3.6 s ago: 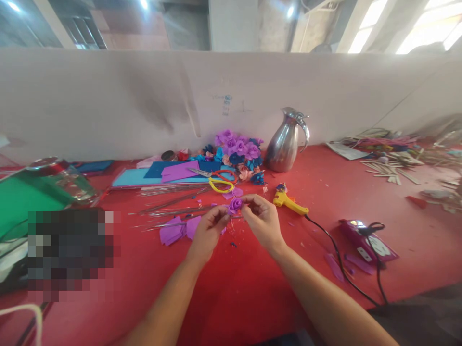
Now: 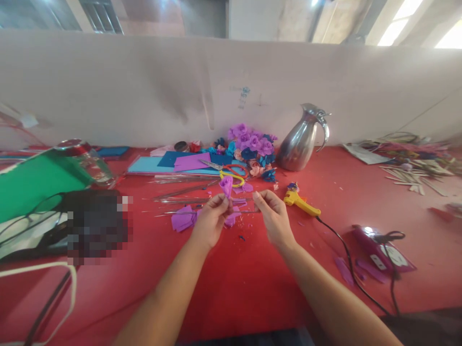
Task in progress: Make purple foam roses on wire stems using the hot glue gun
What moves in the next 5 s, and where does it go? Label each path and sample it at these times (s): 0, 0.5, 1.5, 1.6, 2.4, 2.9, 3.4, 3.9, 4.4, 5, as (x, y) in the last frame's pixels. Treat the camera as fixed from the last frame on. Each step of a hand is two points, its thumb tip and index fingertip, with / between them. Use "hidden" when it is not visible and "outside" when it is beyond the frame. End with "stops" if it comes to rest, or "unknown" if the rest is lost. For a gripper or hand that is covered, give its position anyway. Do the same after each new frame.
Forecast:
purple foam rose on wire stem: (227, 185) (190, 170) (169, 179) (172, 178) (182, 177) (223, 193) (216, 197) (244, 204) (255, 203) (255, 204)
yellow hot glue gun: (300, 201) (300, 201) (300, 201) (300, 201) (300, 201) (300, 201) (300, 201) (294, 195) (292, 232) (286, 234)
purple foam petal: hidden hidden (203, 217) (203, 217) (211, 209) (235, 208) (241, 211) (256, 226) stops
left hand: (232, 200)/(226, 200) (193, 187)/(193, 189) (176, 193)/(174, 193) (178, 192)/(176, 192) (187, 193)/(185, 194) (240, 210)/(237, 206) (242, 206)/(237, 208) (253, 220)/(252, 223) (252, 220)/(251, 221) (251, 225)/(251, 224)
right hand: (255, 193)/(258, 205) (241, 207)/(244, 212) (212, 223)/(207, 229) (212, 223)/(207, 229) (212, 208)/(209, 209) (233, 205)/(234, 206) (248, 209)/(245, 202) (300, 203)/(298, 197) (285, 243)/(291, 253) (277, 243)/(296, 258)

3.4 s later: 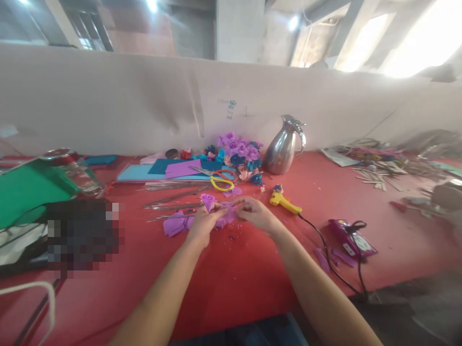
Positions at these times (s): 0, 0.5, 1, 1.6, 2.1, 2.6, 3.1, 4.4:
purple foam rose on wire stem: (208, 201) (234, 207) (244, 206) stops
yellow hot glue gun: (284, 201) (279, 196) (277, 229) (272, 231) (275, 228) (278, 225) (281, 224) (276, 229)
purple foam petal: (231, 212) (246, 226) stops
left hand: (232, 208)/(227, 210) (243, 221)/(242, 225) (242, 222)/(241, 222) (242, 227)/(242, 225) stops
right hand: (238, 210)/(235, 205) (285, 204)/(284, 198) (271, 239)/(277, 249) (264, 240)/(282, 252) (267, 236)/(286, 250) (271, 234)/(291, 248) (273, 232)/(285, 245) (269, 236)/(276, 243)

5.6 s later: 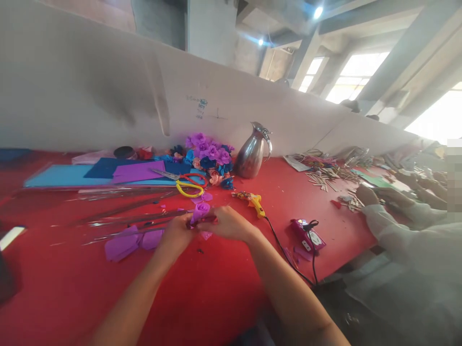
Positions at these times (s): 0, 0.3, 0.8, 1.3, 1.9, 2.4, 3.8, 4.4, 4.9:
purple foam rose on wire stem: (201, 210) (197, 208) (196, 197) (200, 201) (201, 202) (207, 203) (202, 204) stops
purple foam petal: (206, 232) (206, 218) (218, 199) (214, 202) (214, 203) (216, 203) hidden hidden hidden
left hand: (207, 225)/(204, 226) (209, 224)/(202, 220) (197, 210)/(200, 214) (206, 213)/(205, 218) (209, 213)/(209, 216) (207, 215)/(209, 217) (202, 216)/(205, 212) stops
right hand: (202, 226)/(198, 223) (209, 217)/(204, 222) (221, 195)/(218, 203) (218, 197)/(212, 207) (219, 197)/(207, 209) (217, 198)/(213, 215) (202, 213)/(199, 213) (200, 214)/(200, 213) (210, 208)/(210, 203)

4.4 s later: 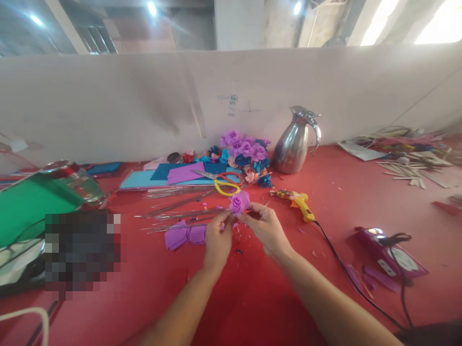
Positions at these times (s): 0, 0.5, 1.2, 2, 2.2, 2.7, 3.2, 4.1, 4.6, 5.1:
left hand: (236, 214)/(240, 209) (236, 213)/(240, 210) (235, 217)/(243, 213) (234, 216)/(238, 213) (229, 212)/(232, 209) (225, 211)/(230, 210) (232, 212)/(231, 211) (231, 212)/(232, 207) stops
right hand: (236, 214)/(235, 212) (245, 208)/(245, 202) (236, 213)/(237, 209) (235, 212)/(236, 212) (234, 213)/(235, 213) (232, 216)/(234, 214) stops

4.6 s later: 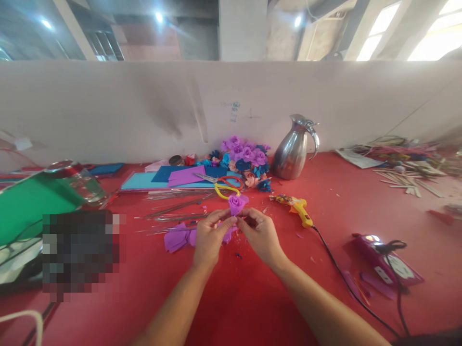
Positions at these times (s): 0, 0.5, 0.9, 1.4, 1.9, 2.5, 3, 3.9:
purple foam rose on wire stem: (237, 204) (236, 205) (233, 208) (231, 209) (232, 208) (229, 208) (238, 209) (241, 210)
left hand: (237, 219)/(234, 211) (234, 217)/(235, 211) (235, 219)/(237, 212) (233, 220)/(230, 217) (236, 222)/(236, 215) (234, 217)/(236, 210) (233, 216)/(240, 215) (237, 216)/(243, 214)
right hand: (236, 218)/(234, 217) (235, 220)/(232, 219) (235, 219)/(231, 219) (231, 220)/(232, 224) (234, 220)/(234, 225) (234, 218)/(235, 219) (247, 211)/(244, 208) (247, 208)/(243, 215)

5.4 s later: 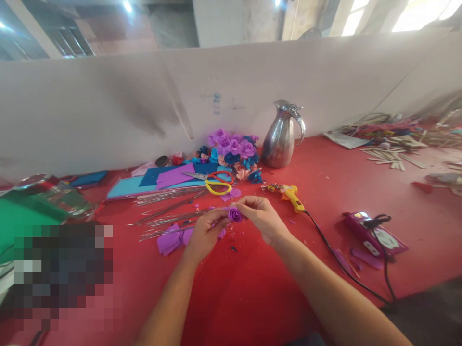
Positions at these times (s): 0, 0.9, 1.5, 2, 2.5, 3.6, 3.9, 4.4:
purple foam rose on wire stem: (235, 213) (227, 204) (225, 204) (228, 205) (223, 204) (210, 196) (223, 203) (233, 210)
left hand: (234, 218)/(238, 216) (222, 211)/(227, 207) (225, 212)/(227, 203) (224, 212)/(227, 206) (222, 211)/(225, 204) (219, 209)/(219, 210) (224, 211)/(224, 216) (227, 213)/(235, 216)
right hand: (233, 204)/(236, 213) (231, 210)/(232, 208) (235, 207)/(238, 207) (232, 208)/(234, 209) (229, 211)/(230, 210) (234, 201)/(237, 209) (237, 199)/(239, 206) (238, 200)/(238, 204)

